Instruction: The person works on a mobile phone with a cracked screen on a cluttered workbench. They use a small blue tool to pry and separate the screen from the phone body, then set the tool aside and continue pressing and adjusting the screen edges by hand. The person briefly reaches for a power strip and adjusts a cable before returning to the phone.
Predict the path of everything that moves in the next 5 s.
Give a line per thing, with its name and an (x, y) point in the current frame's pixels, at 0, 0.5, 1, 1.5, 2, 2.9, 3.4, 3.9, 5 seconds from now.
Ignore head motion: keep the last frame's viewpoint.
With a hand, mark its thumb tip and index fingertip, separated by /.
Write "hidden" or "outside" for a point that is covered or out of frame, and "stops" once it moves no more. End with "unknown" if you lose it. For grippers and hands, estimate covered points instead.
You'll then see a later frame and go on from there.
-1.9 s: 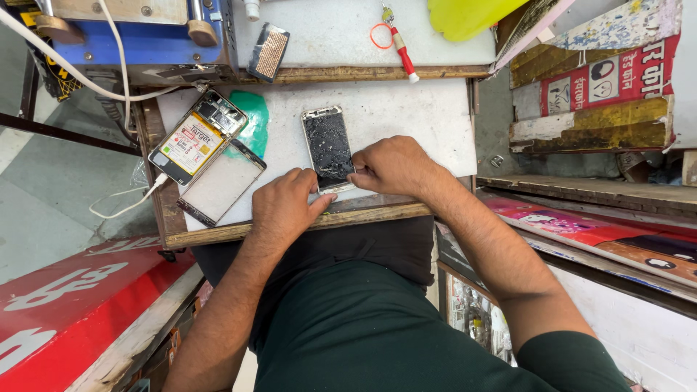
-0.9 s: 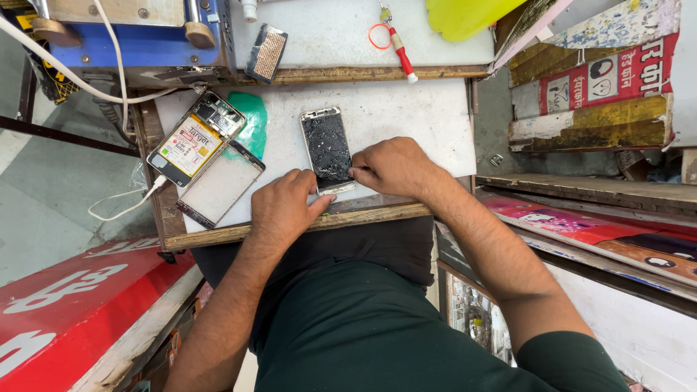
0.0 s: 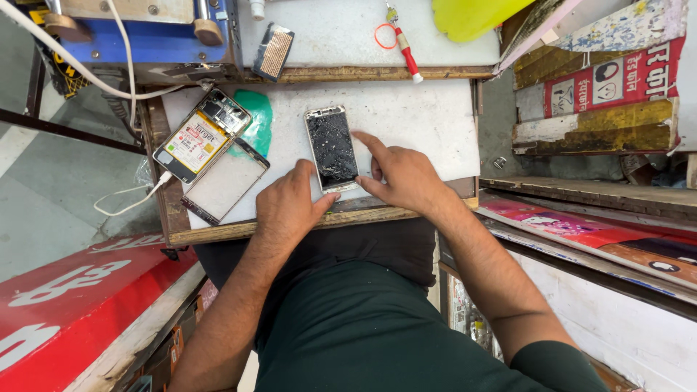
left hand: (337, 198)/(309, 165) (336, 199)/(304, 140) (334, 200)/(303, 142) (334, 200)/(302, 141) (334, 200)/(303, 141) (334, 200)/(303, 140) (333, 200)/(303, 141) (333, 200)/(302, 141) (313, 186)/(300, 161)
right hand: (360, 181)/(360, 138) (349, 186)/(334, 115) (338, 184)/(324, 121) (345, 181)/(322, 122) (346, 187)/(321, 130) (350, 184)/(325, 132) (349, 176)/(326, 129) (348, 181)/(324, 130) (343, 200)/(341, 135)

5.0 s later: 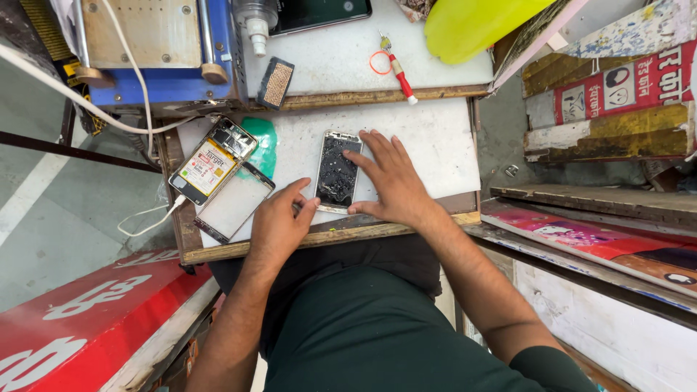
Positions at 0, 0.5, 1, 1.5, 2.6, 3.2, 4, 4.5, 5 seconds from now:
left hand: (320, 202)/(307, 178) (315, 185)/(307, 181) (314, 182)/(307, 180) (315, 180)/(307, 182) (319, 173)/(310, 178) (328, 165)/(314, 172) (322, 166)/(310, 175) (328, 176)/(308, 182) (337, 179)/(309, 182)

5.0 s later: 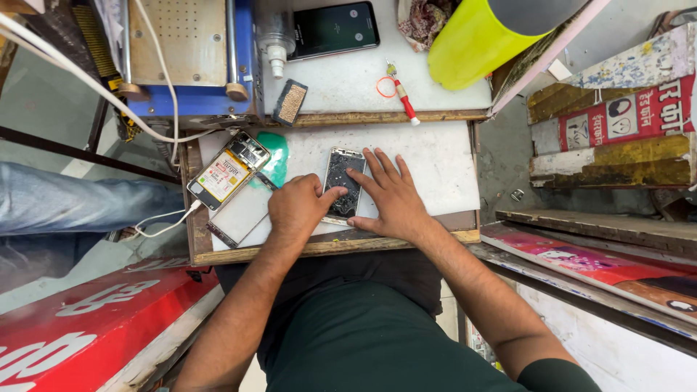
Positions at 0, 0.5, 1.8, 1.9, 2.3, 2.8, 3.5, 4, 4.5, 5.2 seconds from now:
left hand: (343, 195)/(316, 196) (347, 196)/(319, 194) (338, 202)/(315, 194) (333, 205)/(313, 197) (341, 204)/(315, 194) (343, 204)/(316, 191) (338, 207)/(312, 192) (343, 210)/(315, 191) (346, 204)/(316, 191) (339, 206)/(320, 182)

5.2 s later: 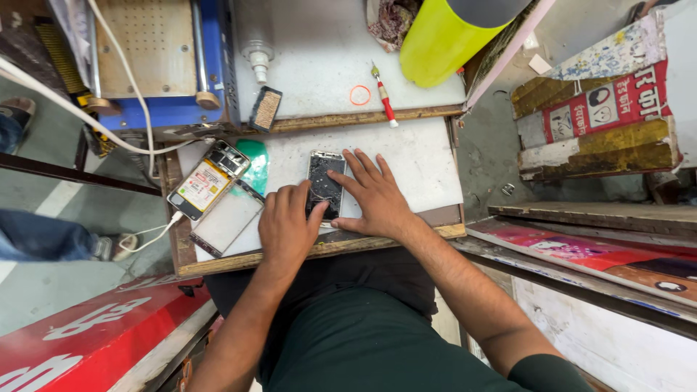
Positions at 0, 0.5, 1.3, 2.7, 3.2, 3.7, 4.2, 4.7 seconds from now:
gold phone with cracked screen: (326, 188) (326, 191) (326, 191) (329, 190) (329, 192) (327, 192) (326, 192) (262, 140)
left hand: (327, 210)/(307, 187) (339, 247)/(322, 205) (342, 253)/(325, 209) (342, 233)/(325, 190) (335, 238)/(316, 193) (336, 244)/(316, 199) (329, 167)/(321, 131) (235, 155)/(228, 128)
right hand: (332, 227)/(326, 169) (334, 228)/(329, 171) (335, 228)/(331, 171) (339, 228)/(333, 173) (338, 228)/(332, 173) (338, 229)/(333, 174) (334, 228)/(330, 167) (338, 209)/(349, 155)

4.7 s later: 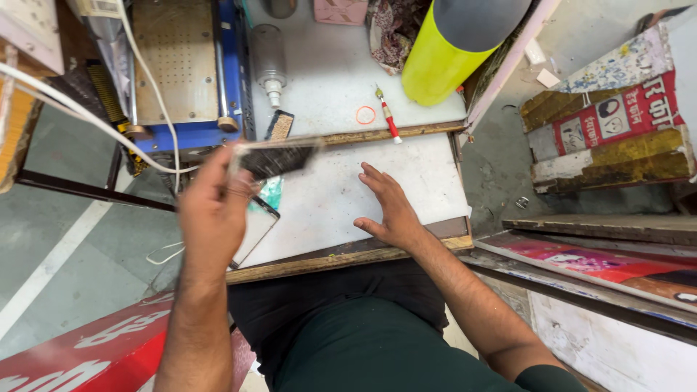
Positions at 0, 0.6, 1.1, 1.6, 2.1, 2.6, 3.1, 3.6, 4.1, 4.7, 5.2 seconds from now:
gold phone with cracked screen: (277, 159) (182, 69) (185, 64) (185, 66) (188, 70) (190, 68) (181, 68) (180, 60) (136, 75) (181, 56) (181, 61)
white charging cable: (174, 139) (174, 139) (174, 139) (122, 130) (128, 111) stops
left hand: (251, 173)/(245, 148) (189, 103)/(197, 73) (211, 101)/(180, 74) (138, 143)/(140, 149) (226, 84)/(191, 55) (213, 87)/(199, 57) (225, 109)/(207, 79) (216, 90)/(195, 64) (236, 344)/(215, 313) (217, 63)/(195, 24) (206, 58)/(189, 27)
right hand: (348, 223)/(358, 171) (353, 207)/(354, 174) (356, 203)/(354, 176) (360, 207)/(357, 184) (358, 206)/(354, 190) (356, 207)/(355, 196) (354, 233)/(357, 215) (355, 227)/(357, 217) (357, 227)/(358, 219) stops

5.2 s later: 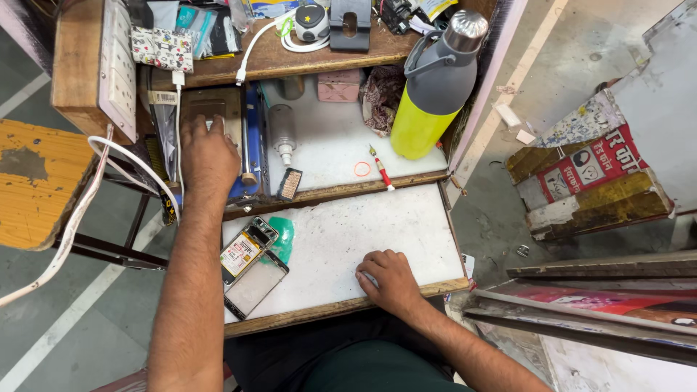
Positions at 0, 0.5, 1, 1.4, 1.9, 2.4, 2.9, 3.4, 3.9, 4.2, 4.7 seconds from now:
right hand: (360, 275)/(359, 270) (363, 278)/(362, 272) (365, 276)/(364, 271) (365, 278)/(364, 272) (366, 280)/(366, 275) (391, 228)/(394, 212) (406, 136)/(467, 100) (414, 152)/(457, 119) (422, 166)/(453, 137) (419, 167)/(446, 139) (417, 167)/(432, 142)

